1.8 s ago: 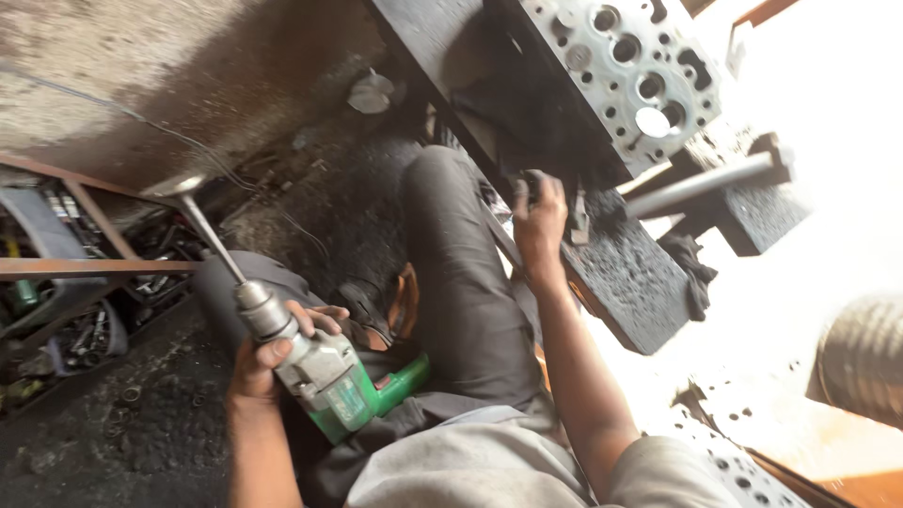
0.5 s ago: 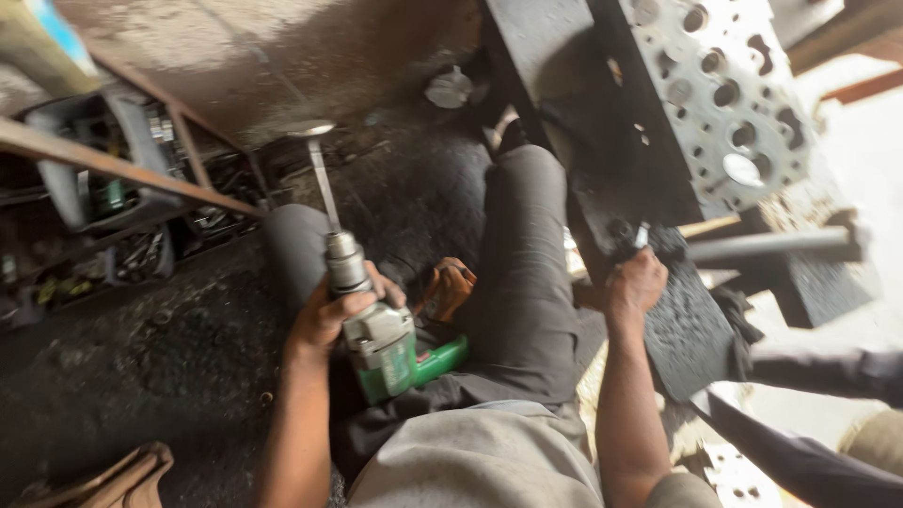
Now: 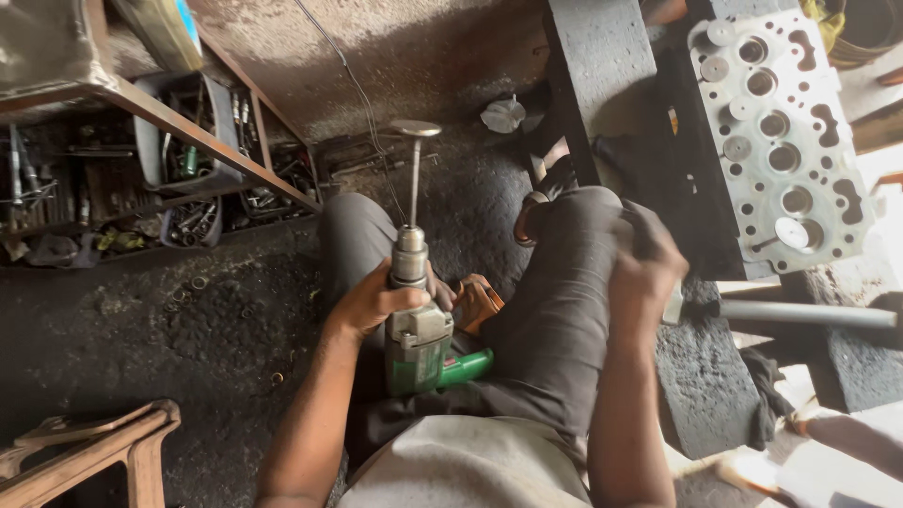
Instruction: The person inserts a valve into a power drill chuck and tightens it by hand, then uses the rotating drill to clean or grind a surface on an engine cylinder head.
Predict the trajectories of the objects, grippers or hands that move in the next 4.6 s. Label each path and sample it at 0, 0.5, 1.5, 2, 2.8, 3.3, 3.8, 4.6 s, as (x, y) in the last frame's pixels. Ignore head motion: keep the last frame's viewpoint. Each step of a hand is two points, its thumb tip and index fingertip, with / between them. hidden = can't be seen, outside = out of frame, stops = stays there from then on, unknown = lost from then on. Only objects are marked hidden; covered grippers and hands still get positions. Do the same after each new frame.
steel engine valve: (416, 158) (403, 170) (412, 165) (413, 163) (412, 163) (426, 164) (426, 163) (434, 178)
small dark piece of sandpaper: (622, 226) (401, 183) (395, 176) (398, 172) (409, 183) (412, 163) (409, 166) (453, 152)
left hand: (421, 301)/(431, 293) (417, 316)/(422, 302) (428, 309)/(433, 292) (423, 311)/(431, 296) (424, 308)/(429, 297) (432, 311)/(439, 302) (433, 310)/(436, 297) (430, 325)/(436, 311)
right hand: (614, 226)/(619, 209) (412, 161)/(391, 163) (412, 153)/(392, 156) (413, 152)/(390, 156) (404, 167)/(392, 186) (421, 153)/(403, 154) (434, 154)/(408, 137) (444, 162)/(448, 125)

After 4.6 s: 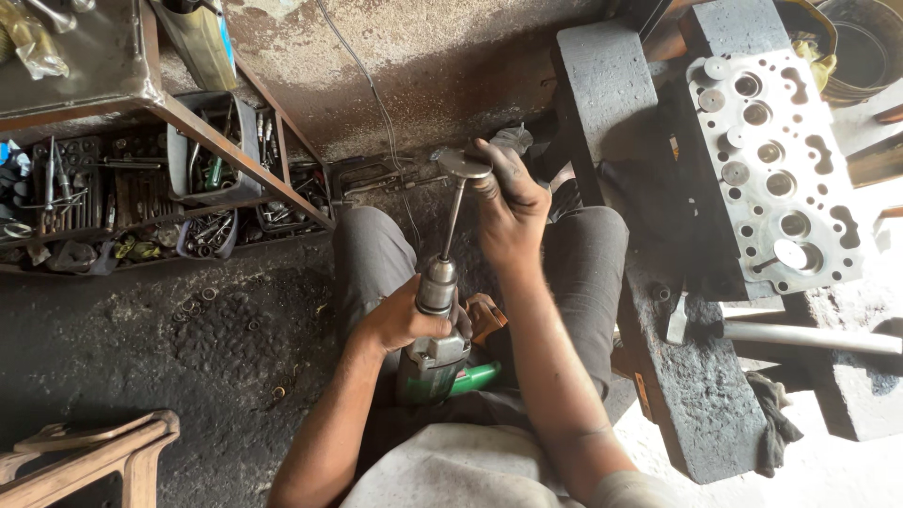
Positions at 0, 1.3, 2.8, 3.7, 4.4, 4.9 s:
green and silver power drill: (433, 349) (434, 369) (435, 372) (432, 377) (433, 382) (432, 385)
steel engine valve: (459, 190) (467, 237) (472, 238) (475, 247) (495, 277) (502, 298)
small dark piece of sandpaper: (480, 167) (484, 204) (477, 199) (497, 212) (497, 234) (470, 280)
left hand: (445, 332)/(451, 319) (446, 366)/(453, 357) (451, 365)/(465, 358) (449, 371)/(465, 363) (456, 387)/(463, 377) (457, 392)/(463, 379)
right hand: (470, 176)/(475, 142) (509, 231)/(482, 211) (512, 226)/(498, 212) (501, 242)/(476, 199) (514, 241)/(497, 232) (472, 294)/(461, 286)

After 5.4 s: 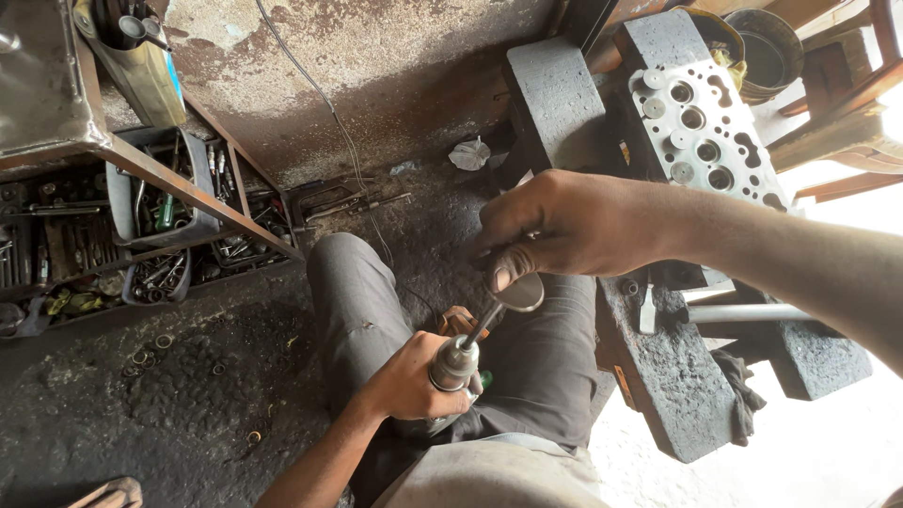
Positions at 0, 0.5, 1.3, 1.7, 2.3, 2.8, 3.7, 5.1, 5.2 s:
steel engine valve: (508, 301) (514, 311) (520, 340) (527, 353) (523, 343) (514, 331) (506, 328) (509, 340) (508, 339)
left hand: (467, 402)/(472, 388) (468, 406)/(472, 391) (470, 413)/(472, 395) (469, 416)/(473, 397) (467, 412)/(473, 392) (469, 387)/(468, 370) stops
right hand: (489, 287)/(447, 258) (489, 301)/(480, 285) (527, 323)/(477, 315) (514, 340)/(489, 343) (502, 337)/(493, 336) (495, 324)/(476, 322) (470, 306)/(473, 309) (483, 324)/(470, 320) (490, 318)/(476, 310)

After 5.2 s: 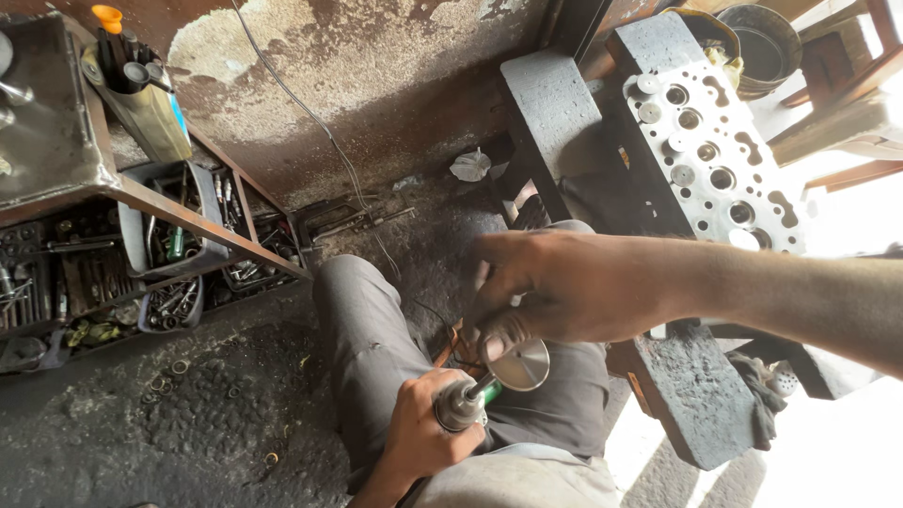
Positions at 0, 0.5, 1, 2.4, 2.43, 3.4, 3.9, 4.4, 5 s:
green and silver power drill: (457, 416) (459, 419) (460, 418) (451, 401) (452, 399) (442, 392) (442, 398) (446, 406) (448, 406)
steel engine valve: (509, 368) (526, 394) (528, 385) (493, 315) (492, 311) (452, 234) (445, 241) (456, 260) (465, 290)
small dark piece of sandpaper: hidden hidden hidden (459, 321) (455, 329) (438, 258) (465, 225) (478, 247) (485, 273)
left hand: (477, 420)/(471, 399) (478, 423)/(470, 397) (474, 423)/(468, 399) (471, 402)/(457, 389) (470, 402)/(458, 389) (461, 363)/(459, 357) (458, 362)/(453, 357) (465, 374)/(461, 358) (463, 390)/(459, 375)
right hand: (487, 358)/(473, 345) (483, 390)/(486, 392) (496, 395)/(485, 386) (479, 310)/(460, 298) (483, 313)/(462, 304) (451, 236)/(435, 220) (456, 230)/(456, 196) (464, 250)/(465, 227) (483, 280)/(463, 255)

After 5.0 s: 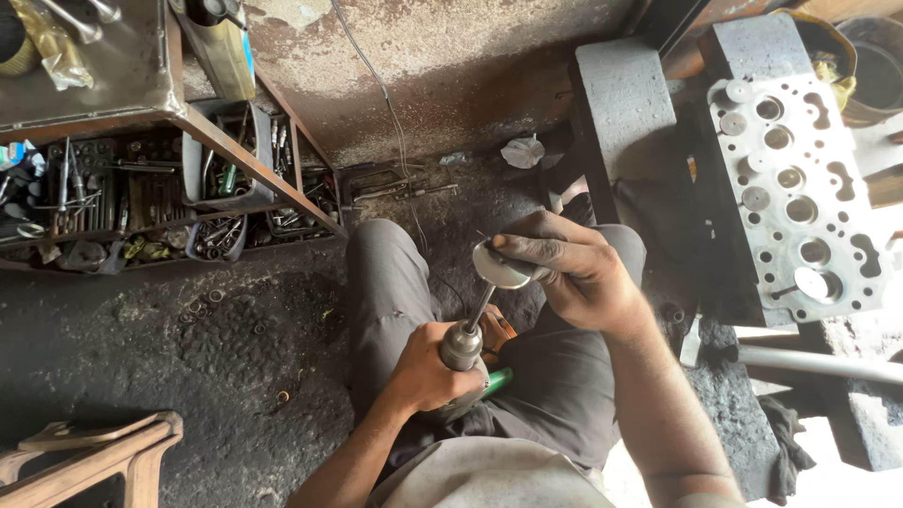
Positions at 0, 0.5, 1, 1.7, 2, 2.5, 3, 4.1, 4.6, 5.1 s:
green and silver power drill: (457, 385) (455, 380) (451, 374) (453, 371) (456, 363) (448, 360) (401, 367) (429, 390) (412, 371) (404, 370)
steel engine valve: (497, 275) (480, 248) (469, 228) (468, 226) (436, 219) (400, 227) (268, 247) (393, 316) (350, 257) (364, 249)
small dark piece of sandpaper: (521, 261) (477, 265) (455, 257) (451, 257) (538, 238) hidden hidden hidden hidden hidden
left hand: (475, 373)/(474, 358) (473, 359)/(468, 345) (472, 351)/(467, 343) (468, 350)/(467, 339) (459, 339)/(464, 328) (447, 343)/(448, 330) (380, 354)/(385, 346) (396, 382)/(424, 345) (413, 337)/(415, 335) (425, 331)/(413, 329)
right hand: (517, 268)/(501, 239) (485, 260)/(468, 234) (460, 248)/(454, 262) (455, 232)/(445, 240) (546, 256)/(544, 230) (559, 330)/(547, 303) (474, 391)/(453, 372) (426, 392)/(416, 335) (406, 418)/(424, 317) (396, 414)/(402, 329)

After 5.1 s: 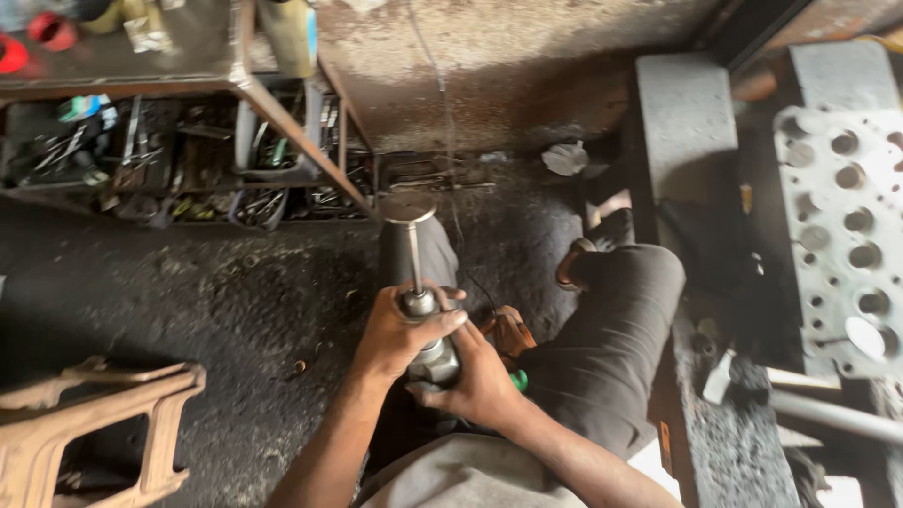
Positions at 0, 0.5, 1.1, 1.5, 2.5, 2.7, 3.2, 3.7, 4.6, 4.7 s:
green and silver power drill: (432, 354) (432, 360) (456, 373) (467, 380) (492, 388) (497, 388) stops
steel engine valve: (412, 230) (410, 236) (453, 246) (482, 265) (649, 248) (718, 300) outside outside (887, 294) (890, 292)
left hand: (459, 319)/(446, 316) (462, 338)/(450, 331) (463, 329)/(462, 322) (488, 358)/(464, 315) (502, 388)/(497, 380) (497, 379)/(494, 372) (506, 370)/(499, 369) stops
right hand: (417, 395)/(434, 314) (421, 390)/(433, 332) (457, 343)/(467, 270) (468, 302)/(466, 254) (624, 282)/(609, 250) (693, 299)/(704, 277) outside outside (890, 322)/outside (888, 323)/outside

